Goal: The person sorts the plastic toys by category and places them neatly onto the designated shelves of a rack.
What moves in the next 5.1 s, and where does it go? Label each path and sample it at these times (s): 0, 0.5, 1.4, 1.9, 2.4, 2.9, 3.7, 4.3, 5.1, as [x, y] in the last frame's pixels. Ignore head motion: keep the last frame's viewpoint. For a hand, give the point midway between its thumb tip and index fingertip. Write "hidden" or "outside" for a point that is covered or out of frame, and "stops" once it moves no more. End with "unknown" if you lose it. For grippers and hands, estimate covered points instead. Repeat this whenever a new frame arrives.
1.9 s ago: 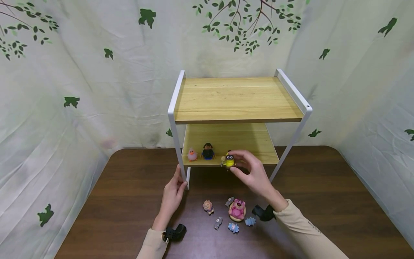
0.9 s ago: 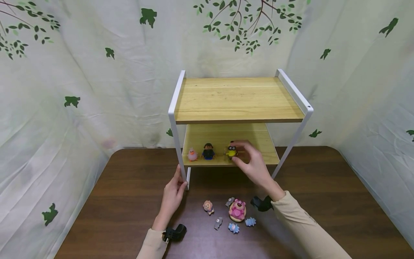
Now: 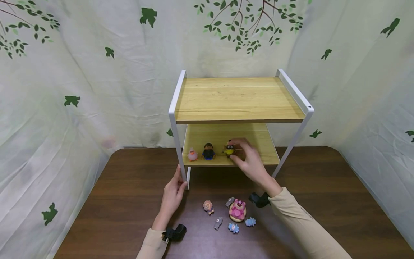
right hand: [224, 150] [223, 151] [224, 150] [228, 150] [234, 154] [238, 159] [237, 173] [233, 182] [230, 196]

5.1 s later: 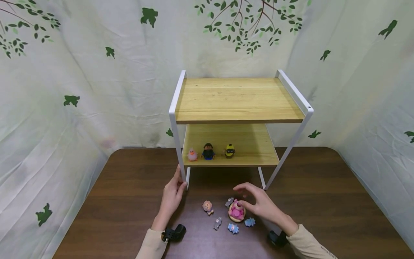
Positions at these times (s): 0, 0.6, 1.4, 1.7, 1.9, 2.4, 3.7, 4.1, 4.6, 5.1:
pink bear toy on round base: [237, 211] [237, 211] [236, 212] [237, 212] [237, 212] [238, 210] [243, 194] [245, 188] [248, 183] [251, 177]
right hand: [230, 196] [228, 208] [227, 213] [227, 213] [227, 213] [229, 211] [233, 194] [236, 190] [239, 184] [242, 178]

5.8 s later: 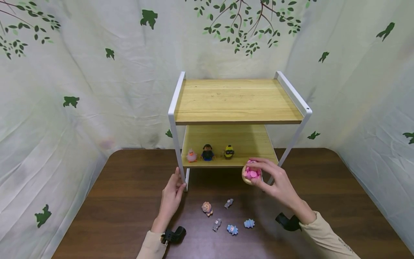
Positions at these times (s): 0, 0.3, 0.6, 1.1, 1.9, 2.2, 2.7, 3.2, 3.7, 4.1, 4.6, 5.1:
pink bear toy on round base: [252, 173] [253, 169] [254, 165] [254, 157] [254, 153] [253, 151] stops
right hand: [243, 173] [244, 170] [245, 165] [245, 157] [244, 151] [244, 150] [243, 148] [243, 148] [245, 149] [246, 152] [246, 158] [242, 165]

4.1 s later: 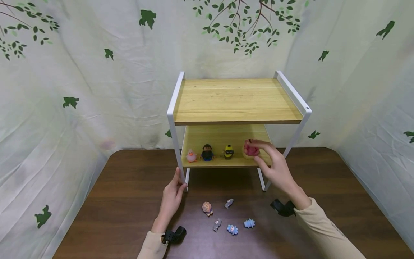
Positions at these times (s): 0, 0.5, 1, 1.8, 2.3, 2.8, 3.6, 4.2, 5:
right hand: [246, 152] [245, 157] [242, 165] [230, 182] [225, 193] [223, 199] [220, 203] [220, 205] [218, 198]

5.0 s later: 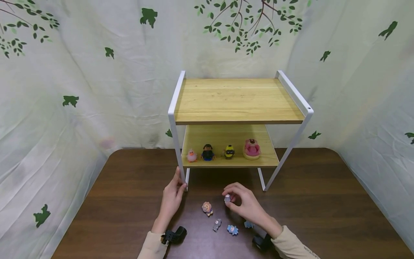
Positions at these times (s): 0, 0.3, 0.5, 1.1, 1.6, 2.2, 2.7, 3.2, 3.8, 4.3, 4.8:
small gray animal figurine: [228, 199] [228, 196] [228, 195] [229, 192] [228, 187] [227, 182] [227, 179] [226, 178] [225, 176] [223, 173] [222, 170]
right hand: [218, 199] [218, 196] [218, 195] [219, 192] [219, 187] [218, 183] [219, 179] [217, 179] [216, 177] [214, 173] [213, 170]

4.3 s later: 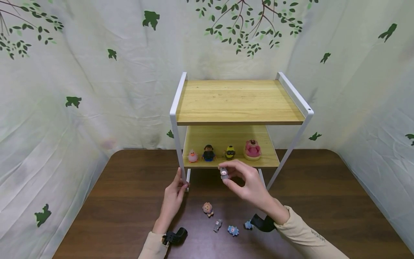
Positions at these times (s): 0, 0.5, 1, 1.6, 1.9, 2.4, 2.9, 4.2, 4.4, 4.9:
small gray animal figurine: [224, 173] [222, 170] [222, 164] [220, 158] [219, 154] [218, 145] [217, 138] [205, 119] [203, 115] [199, 111]
right hand: [215, 173] [214, 170] [213, 165] [212, 159] [210, 155] [209, 147] [207, 139] [196, 119] [194, 116] [189, 111]

